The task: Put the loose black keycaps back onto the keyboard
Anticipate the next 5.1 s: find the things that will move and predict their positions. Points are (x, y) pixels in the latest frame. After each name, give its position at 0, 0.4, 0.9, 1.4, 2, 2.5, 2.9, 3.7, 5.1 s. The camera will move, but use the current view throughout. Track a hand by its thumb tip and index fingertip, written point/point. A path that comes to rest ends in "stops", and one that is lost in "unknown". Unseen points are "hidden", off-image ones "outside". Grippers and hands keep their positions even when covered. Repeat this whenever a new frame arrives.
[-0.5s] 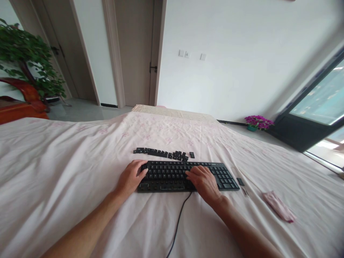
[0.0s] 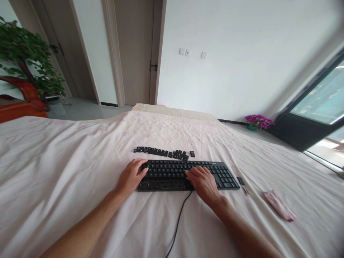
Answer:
small black keycap: (184, 153) (184, 153) (184, 153) (180, 150) (176, 149) (177, 149) (191, 172) (191, 174) hidden
right hand: (188, 177)/(186, 175) (195, 182)/(184, 175) (191, 160)/(184, 160) (179, 149)/(178, 150) (176, 148)/(176, 148) (178, 149)/(177, 149) (192, 173)/(189, 170) (192, 177)/(190, 176) (186, 149)/(184, 149)

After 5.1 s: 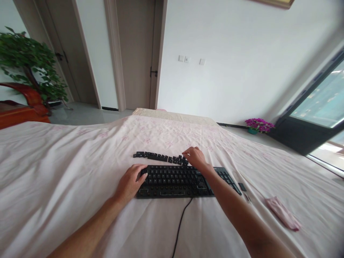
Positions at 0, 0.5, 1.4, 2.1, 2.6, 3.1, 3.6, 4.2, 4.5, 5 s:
small black keycap: hidden (179, 153) (182, 154) (196, 179) (195, 180) hidden hidden hidden hidden hidden
small black keycap: (180, 157) (180, 157) (180, 157) (180, 157) (180, 157) (180, 157) (182, 156) (183, 155) (183, 155) (201, 174)
right hand: (185, 154)/(184, 154) (180, 152)/(179, 152) (183, 153)/(181, 153) (196, 183)/(193, 178) (196, 184)/(194, 181) (202, 185)/(194, 184) (186, 155)/(187, 155) (184, 154)/(183, 153) (183, 154)/(182, 154) (200, 174)/(198, 173)

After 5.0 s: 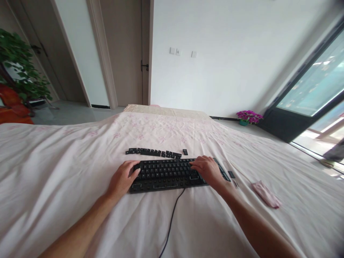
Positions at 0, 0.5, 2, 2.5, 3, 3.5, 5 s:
small black keycap: (191, 166) (192, 171) stops
right hand: (192, 166)/(190, 165) (192, 173)/(192, 173) stops

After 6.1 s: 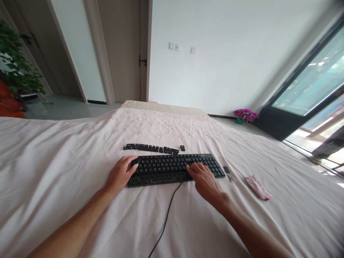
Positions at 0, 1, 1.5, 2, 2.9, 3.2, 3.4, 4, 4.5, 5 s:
large black keycap: (182, 148) (182, 147) (183, 147) (183, 147) (189, 154) (194, 160) (194, 162) (193, 164) (192, 165) hidden
right hand: (198, 176)/(186, 168) (185, 150)/(182, 145) (185, 150)/(183, 147) (184, 151)/(183, 148) (193, 159)/(187, 154) (196, 167)/(191, 162) (196, 168)/(190, 162) (195, 168)/(192, 168) (200, 173)/(190, 167) (205, 171)/(191, 162)

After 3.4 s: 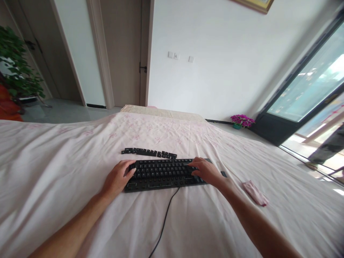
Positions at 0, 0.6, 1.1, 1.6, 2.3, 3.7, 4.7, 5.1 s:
left hand: (133, 168)/(136, 162) (133, 168)/(135, 161) (133, 168)/(135, 162) (133, 168)/(136, 162) (133, 168)/(135, 162) (138, 178)/(138, 162) (138, 176)/(138, 162) (148, 194)/(154, 180)
right hand: (193, 173)/(188, 167) (193, 172)/(190, 172) (197, 177)/(188, 171) (203, 175)/(189, 166) (201, 177)/(187, 170) (191, 175)/(190, 166) (198, 182)/(185, 180) (194, 182)/(182, 180)

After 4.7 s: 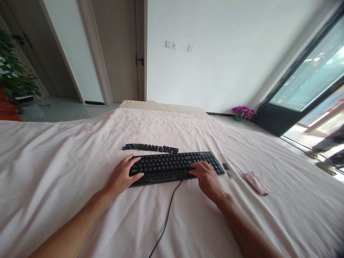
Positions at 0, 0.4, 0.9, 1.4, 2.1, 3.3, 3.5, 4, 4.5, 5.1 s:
wide black keycap: hidden hidden hidden hidden hidden (129, 144) (128, 145) (130, 140) (130, 141) (132, 138)
left hand: (140, 172)/(139, 158) (151, 188)/(157, 175) (151, 186)/(160, 178) (128, 166)/(132, 159) (115, 166)/(120, 161) (115, 160)/(120, 150) (118, 156)/(122, 149) (125, 152)/(126, 152) (125, 152)/(125, 153) (123, 156)/(125, 157)
right hand: (200, 175)/(188, 173) (196, 175)/(184, 173) (187, 181)/(174, 178) (175, 153)/(168, 151) (125, 147)/(123, 149) (131, 140)/(130, 140) (130, 144)/(129, 142) (134, 140)/(133, 139) stops

